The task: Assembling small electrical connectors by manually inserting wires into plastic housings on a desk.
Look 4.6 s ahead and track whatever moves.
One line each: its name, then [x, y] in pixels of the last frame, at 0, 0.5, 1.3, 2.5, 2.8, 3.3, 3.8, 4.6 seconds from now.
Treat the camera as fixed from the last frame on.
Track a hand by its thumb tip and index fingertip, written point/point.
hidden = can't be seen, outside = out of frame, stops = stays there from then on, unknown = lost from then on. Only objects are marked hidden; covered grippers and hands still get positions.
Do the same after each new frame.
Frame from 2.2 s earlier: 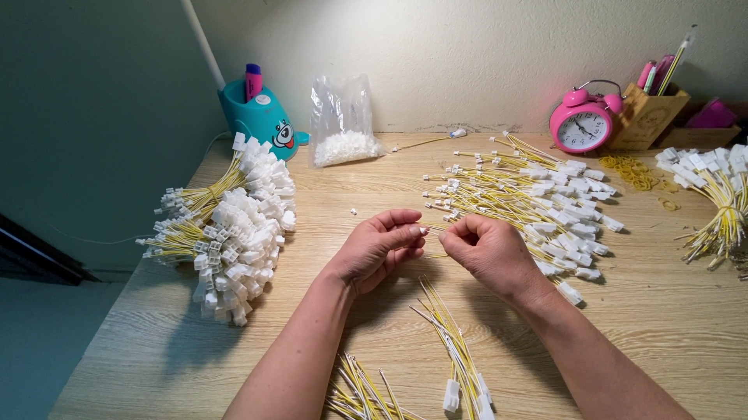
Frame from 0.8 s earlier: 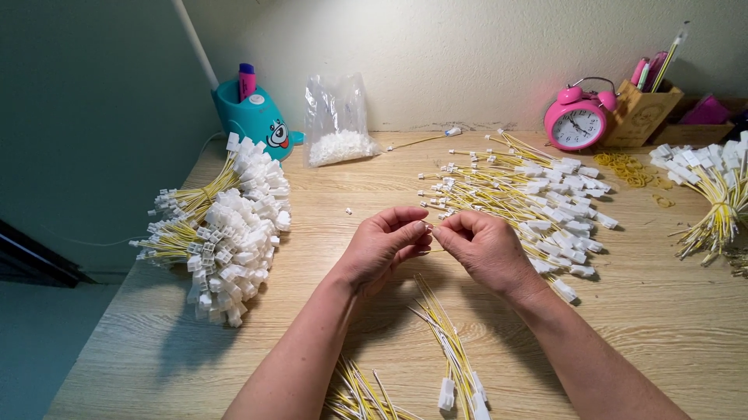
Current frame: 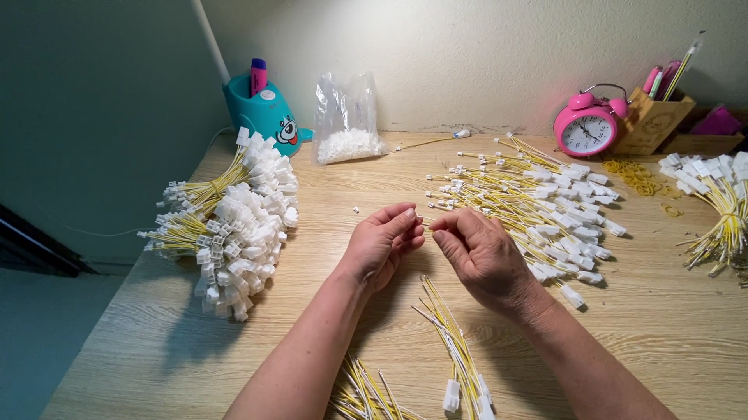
yellow and white wire pair with white plug: [449, 231] [462, 233] [466, 237] [459, 281] [457, 292] [457, 292] [457, 292] hidden
yellow and white wire pair with white plug: hidden hidden hidden hidden hidden [468, 371] [464, 380] [469, 242]
tiny white connector housing: [420, 220] [431, 226] [435, 229] hidden hidden hidden hidden hidden
tiny white connector housing: [355, 210] [355, 210] [355, 210] hidden hidden hidden [382, 214] hidden
left hand: [412, 211]/[414, 207] [425, 219]/[427, 214] [429, 222]/[431, 217] [361, 217]/[355, 209] [363, 219]/[358, 221] [375, 212]/[369, 216] [379, 216]/[378, 216] [405, 218]/[408, 207]
right hand: [434, 229]/[432, 229] [447, 227]/[450, 236] [446, 232]/[452, 240] [449, 267]/[450, 270] [453, 302]/[465, 311] [475, 418]/[498, 419] [459, 395]/[478, 393] [512, 266]/[509, 267]

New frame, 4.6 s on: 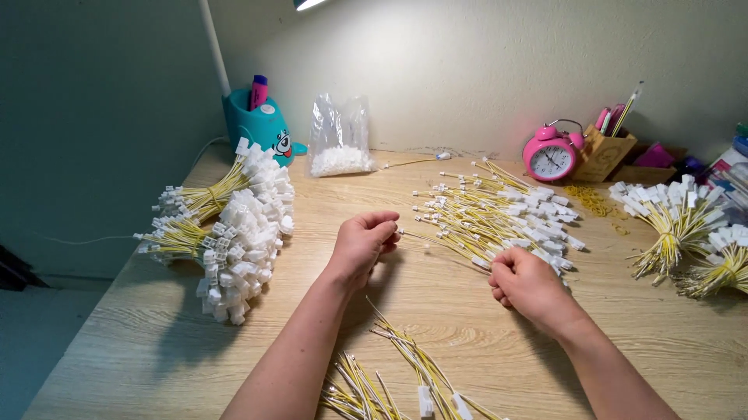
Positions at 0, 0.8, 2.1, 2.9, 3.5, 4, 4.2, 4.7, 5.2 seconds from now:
left hand: [395, 227]/[397, 218] [405, 217]/[408, 224] [427, 233]/[429, 232] [421, 236]/[422, 239] [418, 232]/[420, 233] [412, 230]/[413, 224] [410, 232]/[413, 224] [412, 232]/[418, 226] [415, 237]/[422, 233]
right hand: [492, 271]/[488, 273] [463, 250]/[458, 261] [439, 244]/[437, 244] [444, 240]/[444, 240] [440, 249]/[441, 242] [445, 240]/[444, 245] [444, 239]/[444, 244] [443, 240]/[444, 247] [446, 247]/[447, 252]

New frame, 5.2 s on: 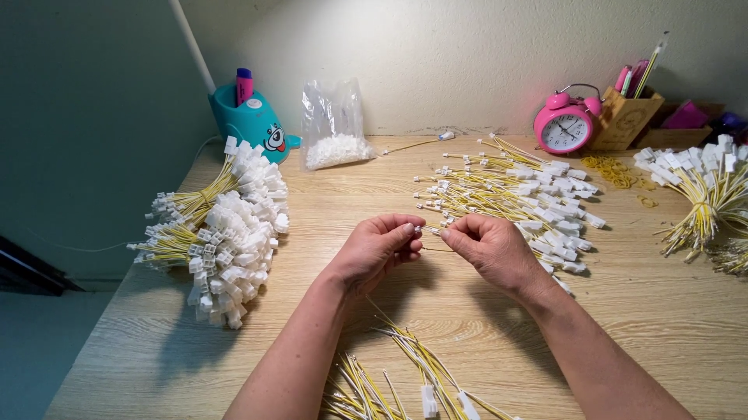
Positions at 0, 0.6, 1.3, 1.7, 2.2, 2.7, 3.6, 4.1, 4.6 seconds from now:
left hand: [413, 227]/[422, 223] [416, 229]/[422, 223] [418, 234]/[421, 227] [420, 238]/[423, 230] [423, 238]/[423, 229] [422, 233]/[425, 229] [415, 219]/[416, 224] [409, 217]/[407, 212] [414, 220]/[412, 208]
right hand: [446, 237]/[447, 241] [447, 241]/[446, 242] [449, 242]/[448, 245] [449, 245]/[450, 248] [447, 243]/[446, 246] [443, 242]/[443, 246] [451, 210]/[444, 220] [428, 228]/[423, 227] [438, 228]/[439, 235]

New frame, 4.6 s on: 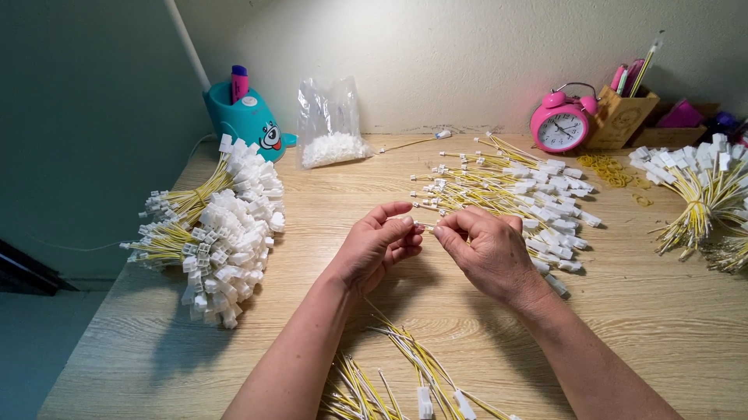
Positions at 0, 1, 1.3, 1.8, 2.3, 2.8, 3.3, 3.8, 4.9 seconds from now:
yellow and white wire pair with white plug: [448, 231] [457, 235] [456, 236] [454, 237] [457, 238] [464, 226] [465, 246] hidden hidden
yellow and white wire pair with white plug: [462, 392] [462, 392] [462, 392] [462, 392] [462, 392] [462, 392] [473, 396] [457, 302] [456, 243]
yellow and white wire pair with white plug: hidden hidden hidden hidden hidden [426, 356] [426, 356] [429, 298] [448, 362]
left hand: [411, 219]/[409, 207] [415, 223]/[413, 211] [416, 226]/[415, 213] [420, 224]/[418, 212] [413, 227]/[410, 217] [401, 222]/[400, 212] [402, 224]/[403, 215] [399, 216]/[408, 219] [427, 221]/[427, 216]
right hand: [435, 228]/[436, 234] [439, 229]/[442, 235] [436, 231]/[441, 237] [437, 230]/[440, 235] [446, 236]/[443, 233] [470, 225]/[464, 218] outside/[518, 419] [512, 322]/[510, 316] [458, 250]/[458, 244]

